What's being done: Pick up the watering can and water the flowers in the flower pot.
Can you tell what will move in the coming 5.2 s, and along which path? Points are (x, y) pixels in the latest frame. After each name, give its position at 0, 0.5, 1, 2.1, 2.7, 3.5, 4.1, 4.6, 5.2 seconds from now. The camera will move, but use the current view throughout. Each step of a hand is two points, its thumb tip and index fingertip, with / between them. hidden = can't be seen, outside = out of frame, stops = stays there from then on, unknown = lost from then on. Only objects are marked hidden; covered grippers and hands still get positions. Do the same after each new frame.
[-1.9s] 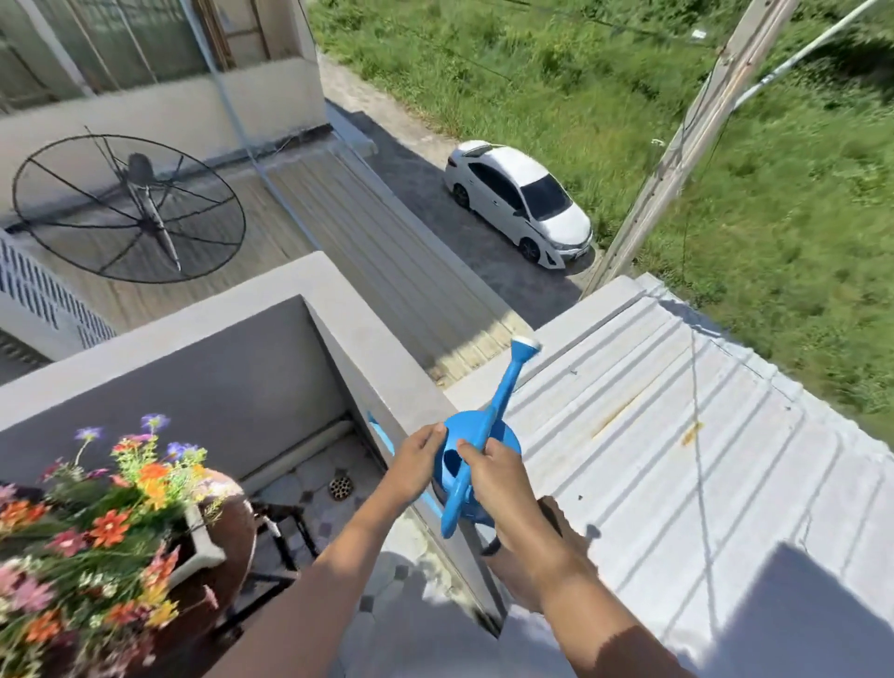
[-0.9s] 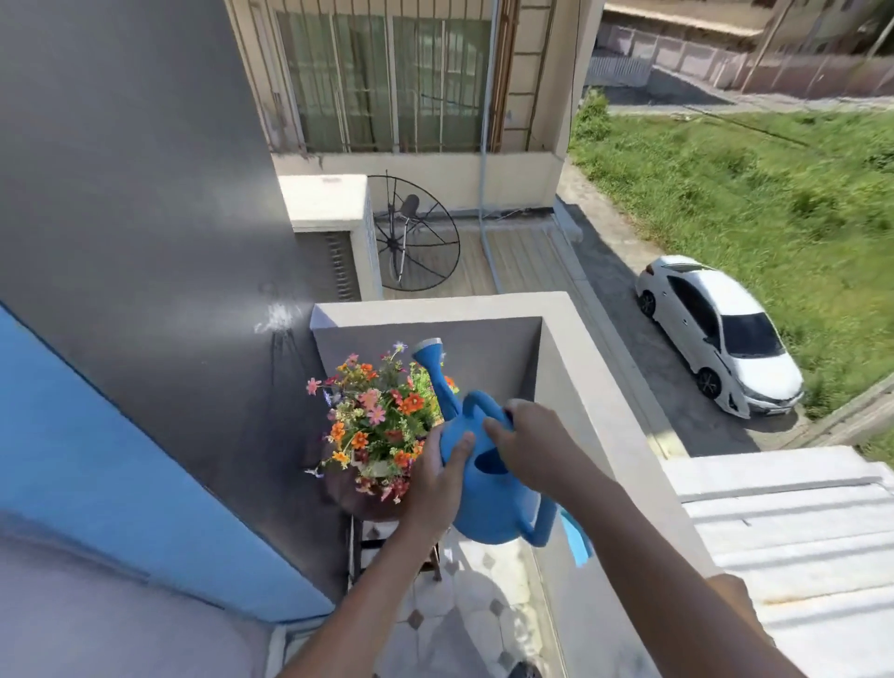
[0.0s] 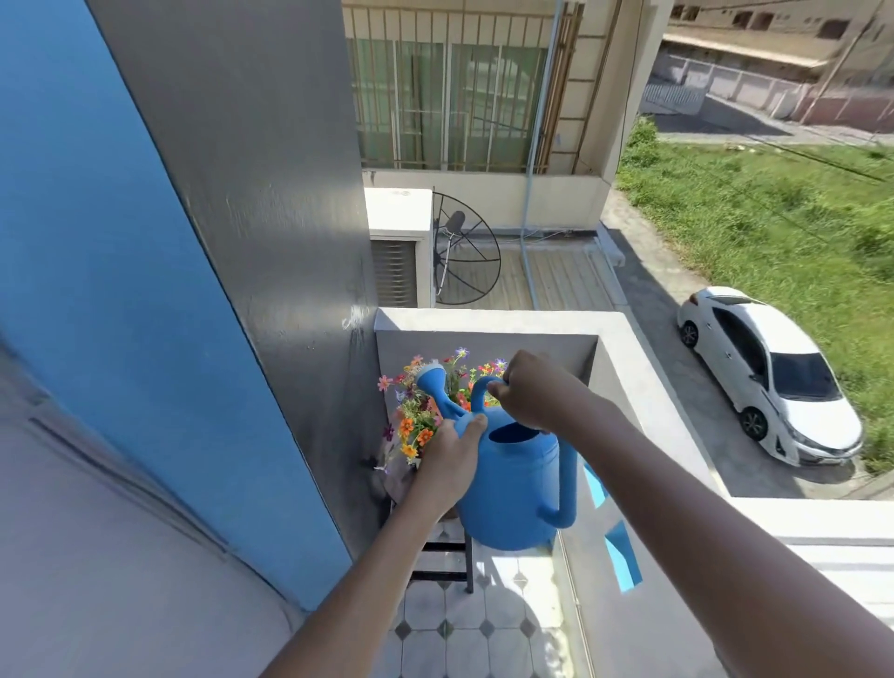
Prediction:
blue watering can: (511, 482) (541, 485) (574, 486) (518, 538) (530, 572) (574, 589) (546, 539) (593, 529) (545, 495)
left hand: (481, 412)/(481, 432) (515, 410)/(514, 445) (550, 411)/(550, 443) (490, 453)/(491, 489) (496, 484)/(493, 522) (534, 498)/(530, 529) (517, 456)/(507, 492) (570, 446)/(560, 475) (520, 421)/(515, 453)
right hand: (494, 380)/(519, 396) (525, 380)/(549, 388) (565, 379)/(588, 390) (501, 417)/(533, 434) (502, 448)/(533, 464) (545, 463)/(575, 483) (523, 423)/(554, 445) (590, 416)/(610, 439) (535, 390)/(557, 404)

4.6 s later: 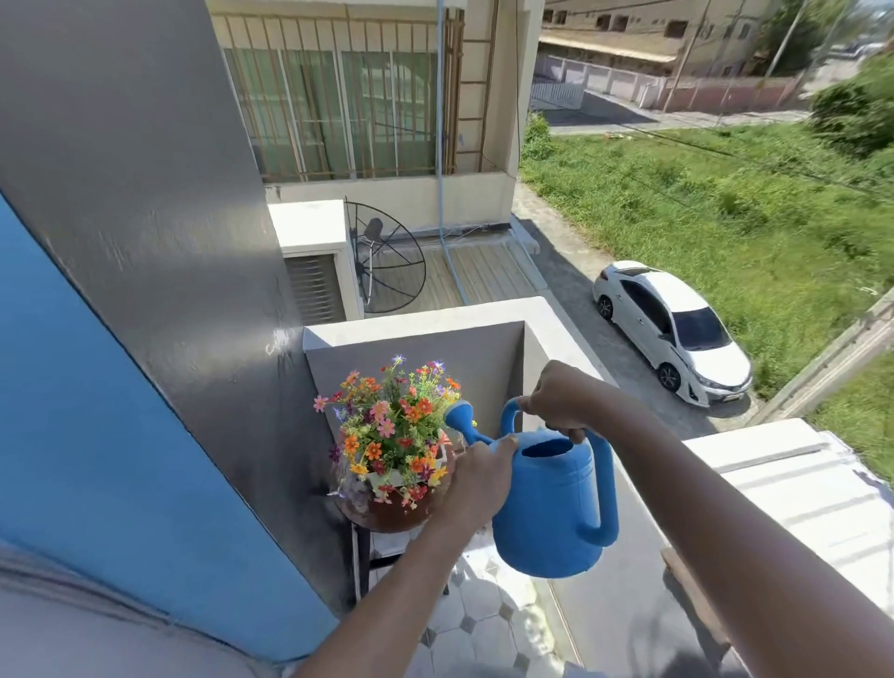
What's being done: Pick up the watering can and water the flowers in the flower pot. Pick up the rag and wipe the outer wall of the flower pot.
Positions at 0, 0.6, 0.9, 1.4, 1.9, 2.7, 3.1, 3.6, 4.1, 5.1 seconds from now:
blue watering can: (546, 503) (501, 483) (488, 487) (483, 457) (582, 436) (657, 444) stops
brown rag: (691, 590) (691, 590) (691, 590) (691, 590) (691, 590) (691, 590) (691, 590) (750, 547) (723, 524) (458, 429)
left hand: (514, 430)/(509, 460) (464, 416)/(465, 448) (460, 422)/(454, 441) (472, 416)/(464, 415) (575, 397)/(571, 402) (657, 402)/(665, 411) (696, 378)/(688, 377) (728, 569)/(702, 544) (696, 536)/(699, 536) (453, 435)/(462, 426)
right hand: (527, 399)/(548, 416) (473, 384)/(496, 393) (474, 389)/(498, 414) (490, 399)/(499, 419) (608, 392)/(598, 404) (672, 408)/(668, 416) (721, 432)/(711, 432) (747, 589)/(745, 581) (705, 562)/(705, 569) (479, 453)/(506, 408)

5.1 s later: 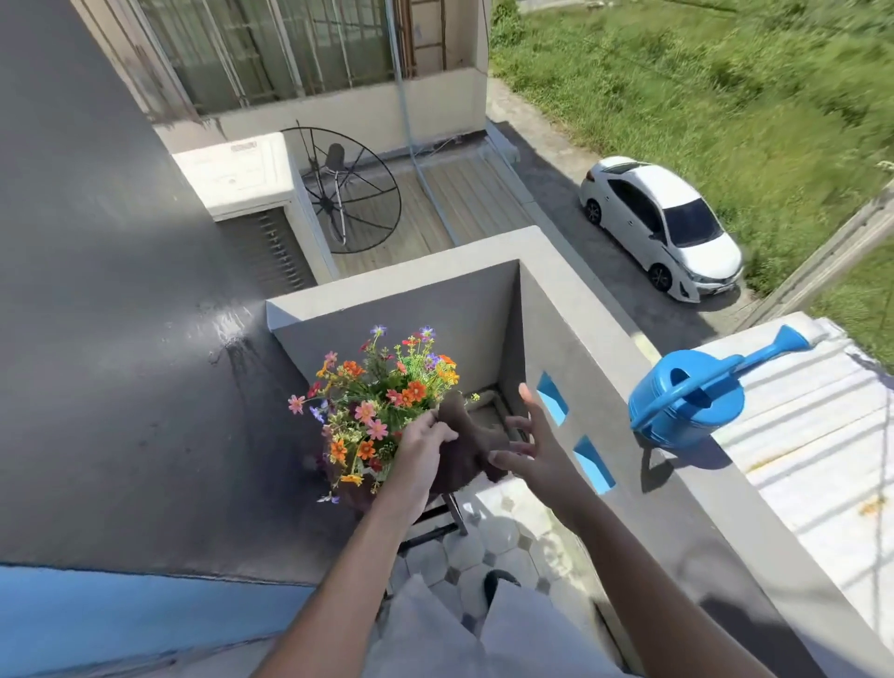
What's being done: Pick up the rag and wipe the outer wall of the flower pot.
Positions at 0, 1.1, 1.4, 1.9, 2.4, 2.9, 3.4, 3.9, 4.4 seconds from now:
white pot of colorful flowers: (377, 412) (374, 436) (367, 417) (372, 349) (350, 295) (355, 279) (350, 287) (353, 281) (367, 269)
brown rag: (461, 443) (507, 408) (497, 406) (477, 340) (456, 283) (454, 329) (458, 306) (457, 303) (477, 263)
left hand: (455, 437)/(465, 424) (440, 442)/(445, 444) (429, 433)/(442, 435) (421, 397)/(426, 395) (403, 339)/(418, 346) (400, 331)/(409, 332) (410, 329)/(417, 332) (416, 325)/(419, 328) (419, 318)/(433, 327)
right hand: (490, 455)/(514, 392) (519, 402)/(514, 405) (504, 402)/(502, 396) (475, 323)/(470, 321) (453, 280)/(445, 272) (451, 332)/(444, 336) (462, 308)/(458, 319) (460, 290)/(453, 290) (481, 251)/(482, 246)

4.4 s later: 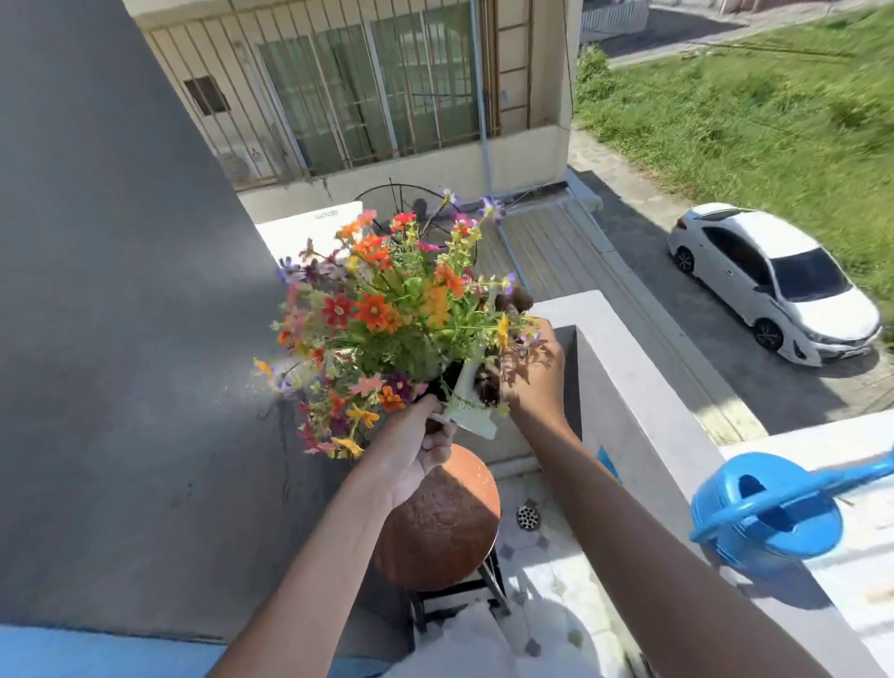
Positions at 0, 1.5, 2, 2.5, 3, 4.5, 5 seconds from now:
white pot of colorful flowers: (405, 340) (388, 341) (395, 347) (421, 338) (425, 337) (393, 315) (382, 318)
brown rag: (500, 350) (476, 408) (497, 359) (530, 374) (514, 385) (468, 372) (482, 344)
left hand: (438, 401)/(449, 413) (424, 398)/(432, 403) (435, 409)/(454, 418) (378, 387)/(382, 399) (376, 364)/(389, 378) (430, 387)/(435, 397) (421, 390)/(419, 400)
right hand: (506, 337)/(507, 332) (480, 406)/(475, 419) (505, 339)/(497, 336) (515, 324)/(502, 340) (516, 365)/(520, 354) (472, 348)/(460, 335) (481, 354)/(477, 334)

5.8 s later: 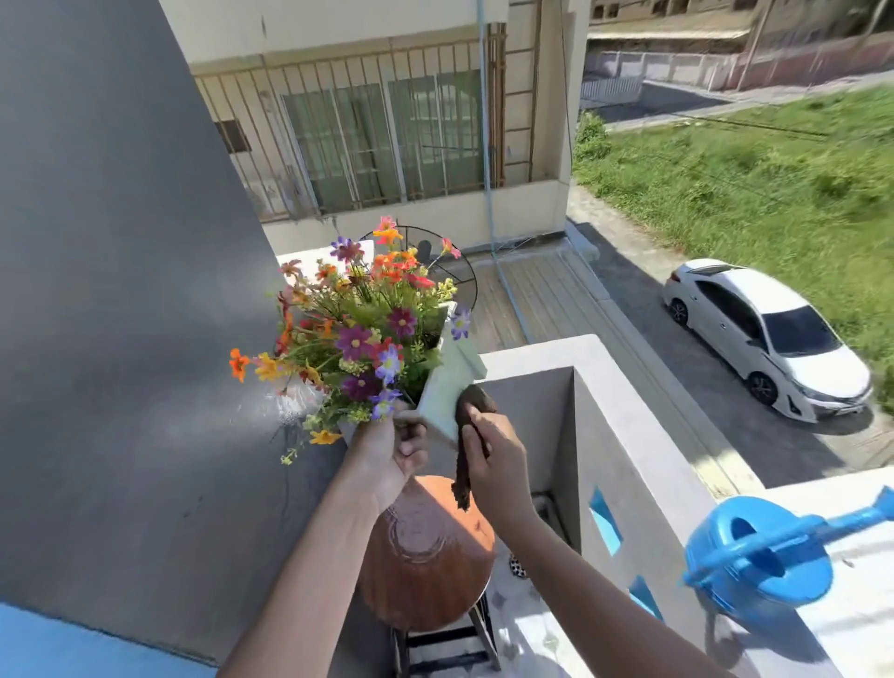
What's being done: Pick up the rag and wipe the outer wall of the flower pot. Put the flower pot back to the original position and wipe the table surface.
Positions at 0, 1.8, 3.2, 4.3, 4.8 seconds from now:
white pot of colorful flowers: (380, 350) (429, 372) (422, 373) (366, 396) (354, 407)
brown rag: (469, 426) (511, 419) (503, 405) (382, 527) (412, 539)
left hand: (404, 407)/(411, 415) (362, 407)/(373, 435) (437, 442)/(451, 445) (375, 451)/(384, 444) (364, 449)/(372, 447)
right hand: (468, 428)/(464, 411) (500, 374)/(508, 374) (493, 425)/(484, 407) (393, 562)/(381, 534) (425, 555)/(418, 539)

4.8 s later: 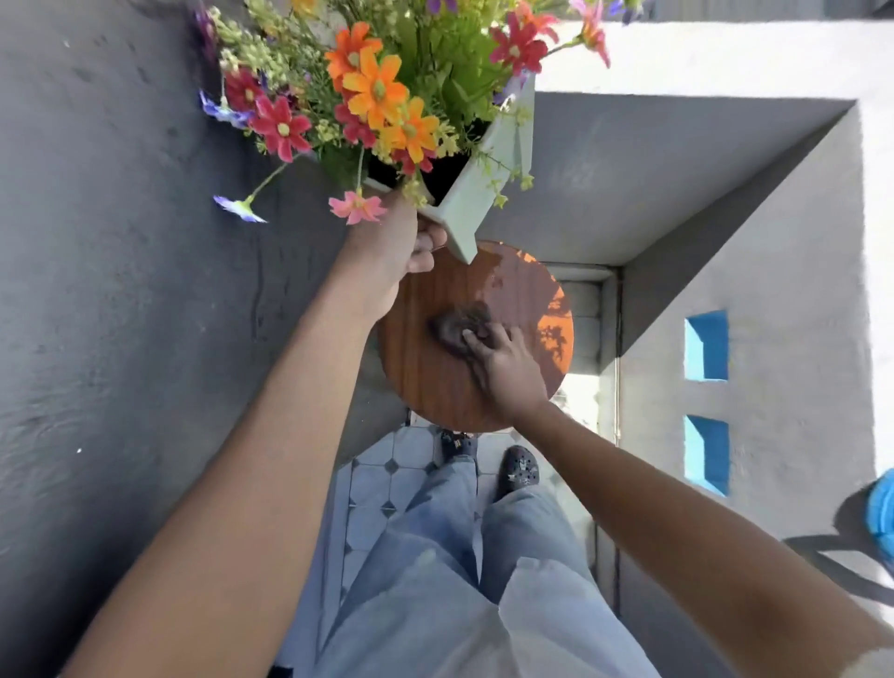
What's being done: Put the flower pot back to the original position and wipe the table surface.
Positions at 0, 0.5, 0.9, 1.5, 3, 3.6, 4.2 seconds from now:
white pot of colorful flowers: (398, 105) (393, 97) (396, 101) (396, 91) (414, 155) (411, 166) (414, 164)
brown rag: (461, 333) (468, 337) (421, 304) (384, 347) (459, 299) (559, 329) (553, 304)
left hand: (411, 208)/(430, 212) (405, 189)/(427, 196) (403, 180)/(428, 188) (405, 169)/(428, 174) (420, 230)/(445, 238) (417, 255)/(449, 253) (420, 249)/(449, 249)
right hand: (475, 357)/(469, 333) (488, 372)/(472, 346) (447, 328)/(421, 306) (399, 376)/(384, 361) (463, 331)/(453, 300) (556, 358)/(549, 340) (550, 332)/(549, 314)

